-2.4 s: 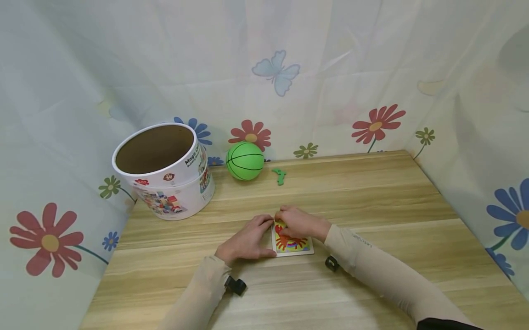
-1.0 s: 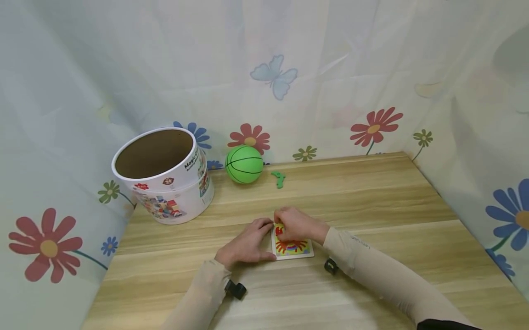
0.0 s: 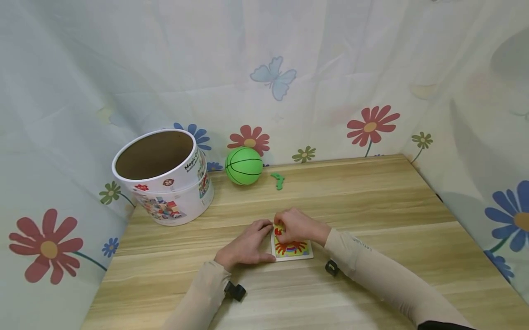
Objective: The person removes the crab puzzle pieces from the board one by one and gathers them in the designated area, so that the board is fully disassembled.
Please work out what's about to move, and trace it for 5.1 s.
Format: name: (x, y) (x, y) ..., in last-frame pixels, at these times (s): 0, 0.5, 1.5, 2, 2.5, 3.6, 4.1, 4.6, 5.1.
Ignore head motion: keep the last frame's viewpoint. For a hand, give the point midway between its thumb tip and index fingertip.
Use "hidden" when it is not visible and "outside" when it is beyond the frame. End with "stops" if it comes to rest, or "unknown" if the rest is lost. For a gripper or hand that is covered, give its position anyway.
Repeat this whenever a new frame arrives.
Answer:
yellow puzzle piece with red crab claw: (279, 230) (280, 229) (291, 222) (300, 219) (307, 218) (321, 220) stops
right hand: (271, 230) (272, 229) (283, 221) (291, 219) (298, 218) (312, 220) stops

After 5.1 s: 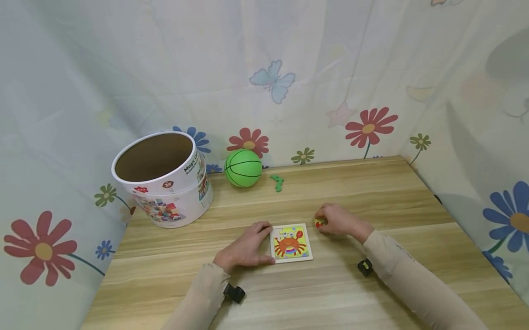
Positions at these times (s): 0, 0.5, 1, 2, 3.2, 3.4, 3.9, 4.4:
right hand: (311, 223) (302, 219) (294, 220) (283, 225) (277, 233) stops

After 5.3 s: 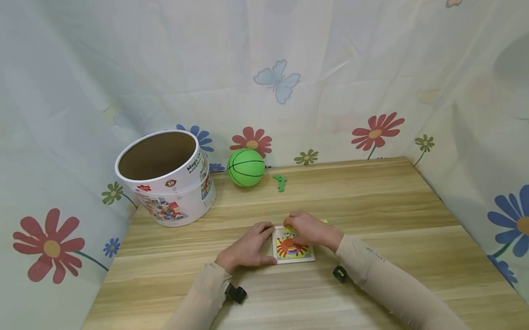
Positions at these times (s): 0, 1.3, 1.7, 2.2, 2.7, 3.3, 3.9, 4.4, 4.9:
yellow puzzle piece with crab eyes: (289, 232) (291, 229) (291, 228) (291, 227) (291, 227) (293, 224) (304, 219) (313, 216) (322, 216)
right hand: (281, 232) (284, 228) (284, 228) (283, 228) (283, 228) (285, 223) (295, 218) (305, 215) (315, 214)

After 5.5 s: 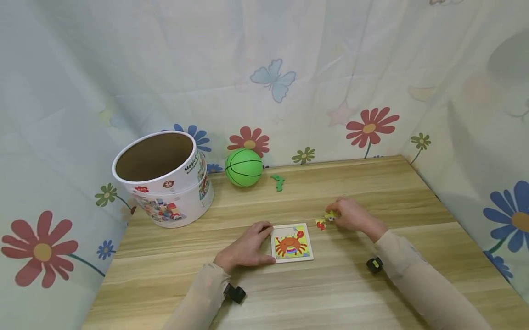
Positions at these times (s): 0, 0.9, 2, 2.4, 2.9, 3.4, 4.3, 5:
right hand: (324, 215) (326, 219) (323, 217) (312, 216) (300, 219) (292, 225) (289, 231) (289, 231)

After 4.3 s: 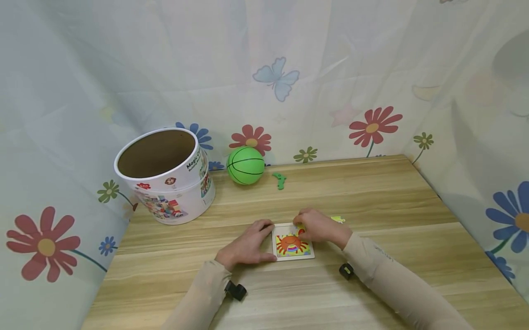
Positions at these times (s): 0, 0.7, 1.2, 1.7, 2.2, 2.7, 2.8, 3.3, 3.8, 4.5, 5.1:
yellow corner puzzle piece with red claw: (301, 230) (301, 229) (302, 228) (303, 228) (305, 225) (312, 219) (313, 218) (319, 214) (328, 211) (342, 211) (349, 215)
right hand: (290, 230) (290, 229) (292, 228) (292, 228) (295, 225) (300, 218) (302, 217) (308, 213) (316, 210) (331, 210) (339, 214)

